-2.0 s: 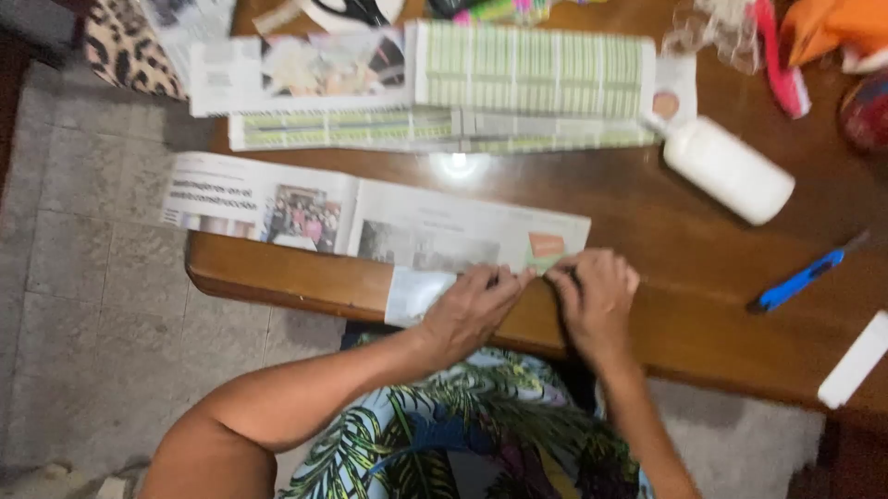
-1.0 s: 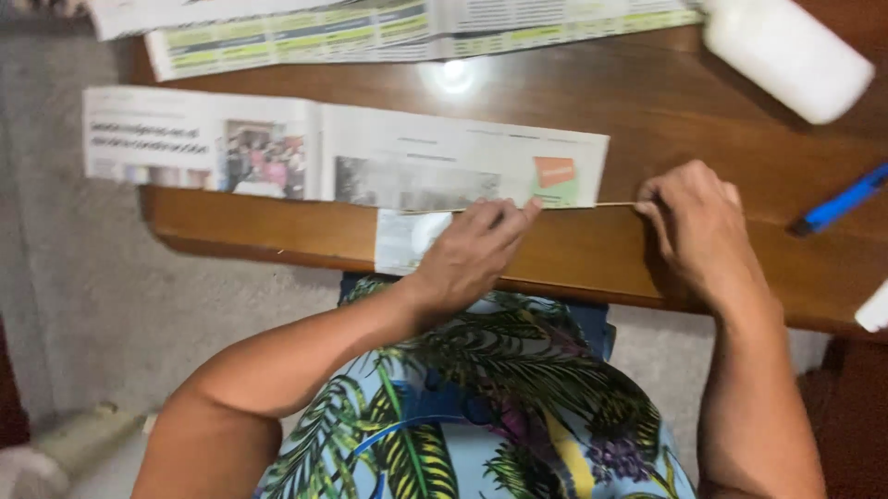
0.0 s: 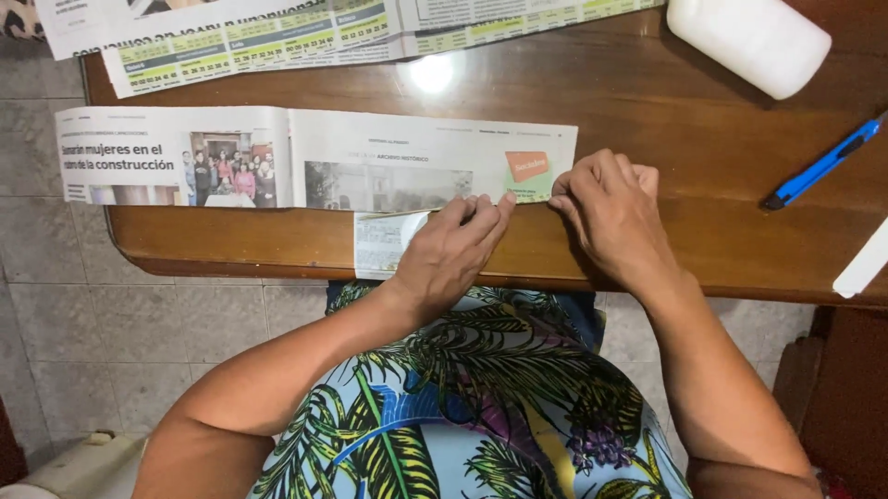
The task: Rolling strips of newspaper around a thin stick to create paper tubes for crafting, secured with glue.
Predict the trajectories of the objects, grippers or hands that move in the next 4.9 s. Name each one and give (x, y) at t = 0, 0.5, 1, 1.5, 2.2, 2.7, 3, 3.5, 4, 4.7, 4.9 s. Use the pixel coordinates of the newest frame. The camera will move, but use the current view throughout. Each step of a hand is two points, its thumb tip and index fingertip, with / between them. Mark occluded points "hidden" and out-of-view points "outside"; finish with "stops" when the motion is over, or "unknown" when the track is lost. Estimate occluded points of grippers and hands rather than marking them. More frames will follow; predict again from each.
newspaper strip with headline and group photo: (319, 158) (309, 166) (299, 172) (299, 169) (286, 165) (275, 164) (257, 159) (256, 166) (242, 164) (225, 167) (215, 169)
thin wooden stick: (534, 201) (525, 207) (510, 203) (519, 199) (507, 191) (506, 184) (503, 183) (506, 176) (501, 169) (496, 162) (493, 159)
left hand: (485, 226)/(507, 204) (479, 235)/(499, 216) (478, 225)/(499, 204) (467, 216)/(466, 174) (430, 184)/(405, 125) (417, 177)/(377, 115) (400, 174)/(356, 114) (366, 169)/(320, 113) (345, 165)/(296, 114) (323, 165)/(268, 112) (316, 164)/(260, 111)
right hand: (553, 201)/(563, 192) (546, 198)/(565, 196) (516, 219)/(518, 206) (489, 229)/(498, 195) (470, 233)/(484, 189) (452, 231)/(476, 181) (453, 228)/(467, 184) (436, 230)/(461, 180) (431, 226)/(451, 177) (415, 220)/(446, 168) (414, 219)/(441, 160)

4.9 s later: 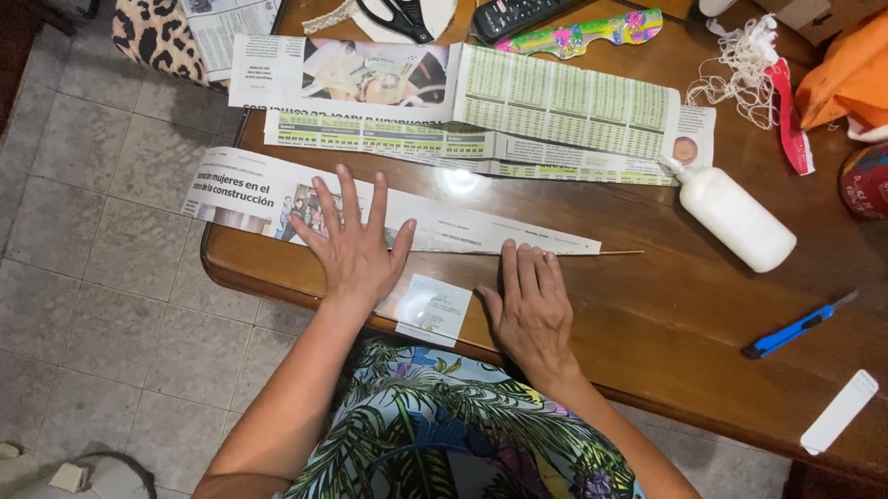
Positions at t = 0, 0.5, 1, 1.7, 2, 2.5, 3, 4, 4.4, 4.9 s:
newspaper strip with headline and group photo: (341, 208) (335, 204) (329, 202) (316, 198) (313, 198) (304, 196) (321, 200) (271, 155) (172, 130) (164, 126)
thin wooden stick: (548, 254) (546, 248) (545, 241) (543, 236) (541, 233) (533, 229) (529, 227) (476, 264) (436, 234) (454, 249)
left hand: (409, 224)/(382, 178) (403, 222)/(373, 175) (395, 217)/(366, 173) (387, 212)/(355, 167) (381, 212)/(349, 167) (376, 205)/(343, 165) (348, 198)/(313, 158) (342, 206)/(311, 177) (252, 184)/(239, 177) (208, 185)/(193, 172)
right hand: (476, 283)/(508, 245) (474, 282)/(506, 247) (470, 281)/(499, 242) (462, 282)/(491, 237) (465, 273)/(489, 234) (468, 271)/(487, 229) (484, 247)/(483, 223) (428, 241)/(430, 240) (421, 239)/(412, 228) (472, 255)/(464, 255)

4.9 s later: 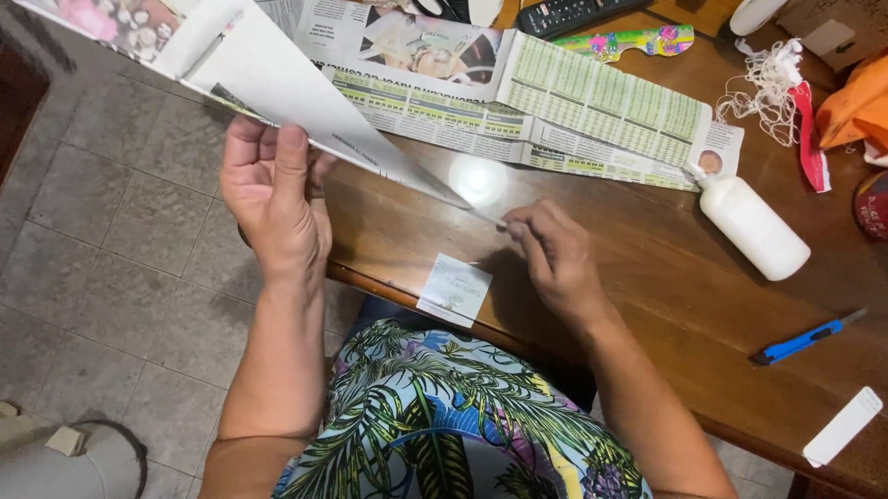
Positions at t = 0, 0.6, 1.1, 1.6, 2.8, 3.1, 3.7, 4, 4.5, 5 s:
newspaper strip with headline and group photo: (257, 69) (286, 90) (304, 91) (383, 121) (431, 126) (423, 119) (432, 112) (430, 117) (439, 116) (444, 129)
thin wooden stick: (493, 219) (525, 221) (548, 224) (638, 203) (710, 240) (709, 239) (712, 247) (700, 242) (708, 227) (701, 230)
left hand: (287, 127)/(273, 116) (287, 121)/(268, 118) (323, 132)/(302, 120) (404, 160)/(392, 132) (399, 147)/(399, 150) (386, 145)/(370, 144) (395, 140)/(364, 98) (401, 142)/(359, 132) (407, 140)/(392, 131) (418, 152)/(403, 136)
right hand: (510, 226)/(502, 226) (588, 248)/(579, 244) (623, 243)/(608, 268) (737, 230)/(756, 205) (832, 279)/(834, 262) (824, 288)/(830, 267) (815, 286)/(816, 275) (815, 269)/(780, 259) (804, 258)/(827, 247) (804, 260)/(804, 255)

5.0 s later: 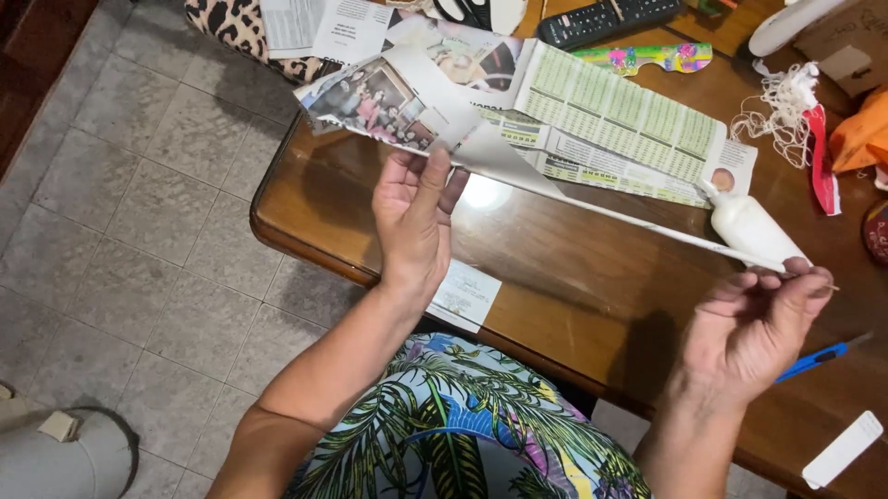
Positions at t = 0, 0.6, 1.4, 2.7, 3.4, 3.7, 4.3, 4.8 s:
newspaper strip with headline and group photo: (465, 134) (462, 139) (404, 160) (451, 211) (454, 216) (461, 216) (447, 226) (464, 223)
thin wooden stick: (715, 247) (713, 253) (696, 232) (696, 232) (696, 232) (696, 232) (696, 232) (678, 231)
left hand: (440, 157)/(425, 139) (439, 159)/(422, 131) (385, 172)/(358, 140) (457, 235)/(450, 193) (464, 253)/(445, 188) (460, 251)/(456, 196) (546, 302)/(570, 284) (546, 297)/(570, 286)
right hand: (817, 282)/(817, 277) (810, 285)/(818, 279) (786, 304)/(834, 327) (475, 267)/(483, 243) (569, 314)/(589, 300) (592, 314)/(601, 312) (591, 299)/(609, 321) (702, 282)/(705, 276)

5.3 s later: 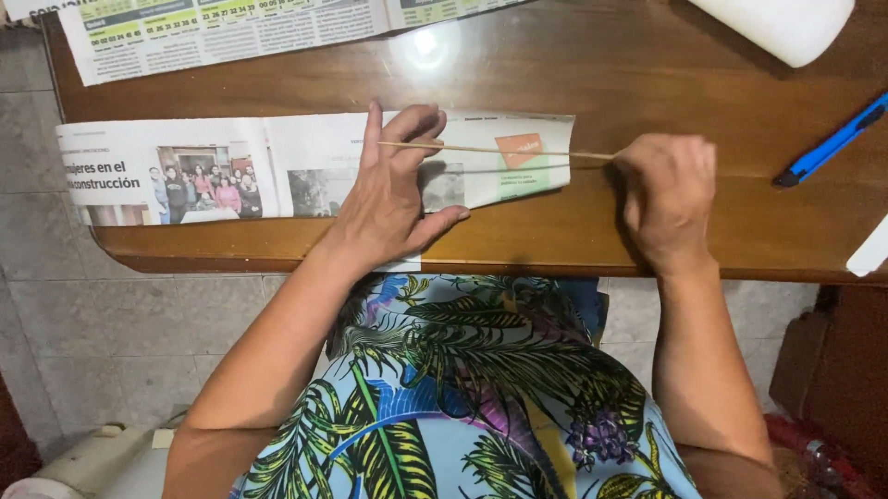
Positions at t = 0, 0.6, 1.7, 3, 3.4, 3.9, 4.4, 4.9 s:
newspaper strip with headline and group photo: (316, 166) (310, 162) (288, 177) (311, 165) (313, 165) (300, 175) (306, 161) (318, 160)
thin wooden stick: (506, 150) (531, 192) (516, 211) (519, 189) (509, 198) (511, 216) (511, 208) (512, 200)
left hand: (474, 207)/(439, 146) (465, 204)/(461, 191) (463, 205)/(468, 198) (475, 200)/(476, 192) (475, 202)/(475, 197) (468, 221)/(473, 215) (467, 210)/(465, 198) (468, 213)/(472, 211)
right hand: (637, 158)/(623, 155) (576, 198)/(583, 182) (562, 201)/(561, 181) (544, 190)/(548, 181) (518, 196)/(532, 188) (517, 205)/(536, 201) (545, 200)/(556, 186) (529, 200)/(545, 195)

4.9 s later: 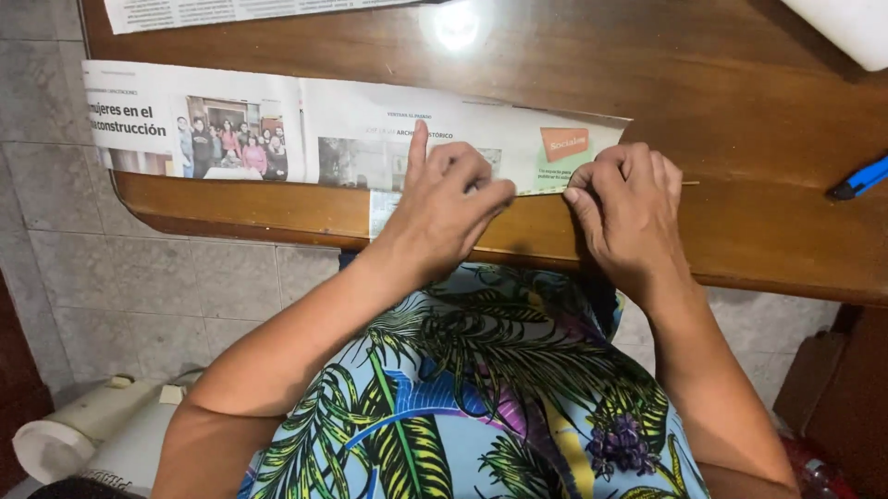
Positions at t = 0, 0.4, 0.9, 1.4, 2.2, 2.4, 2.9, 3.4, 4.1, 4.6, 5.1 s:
newspaper strip with headline and group photo: (350, 134) (346, 137) (332, 145) (334, 147) (346, 145) (351, 147) (349, 144) (344, 144) (299, 151) (321, 151) (321, 150)
thin wooden stick: (558, 193) (560, 197) (559, 206) (560, 208) (556, 196) (560, 196) (572, 188) (573, 184) (581, 190) (569, 182) (561, 178)
left hand: (502, 201)/(506, 198) (506, 192)/(517, 198) (520, 210)/(528, 206) (517, 213)/(523, 207) (514, 203)/(519, 200) (517, 206)/(519, 200) (516, 203)/(520, 193) (513, 204)/(526, 176) (530, 240)/(543, 174) stops
right hand: (567, 191)/(583, 187) (567, 194)/(582, 191) (550, 205)/(567, 203) (534, 212)/(550, 209) (550, 188)/(581, 196) (550, 185)/(587, 196) (517, 218)/(533, 197) (511, 229)/(530, 183) (533, 240)/(544, 187) (534, 239)/(538, 181) (684, 183)/(687, 163)

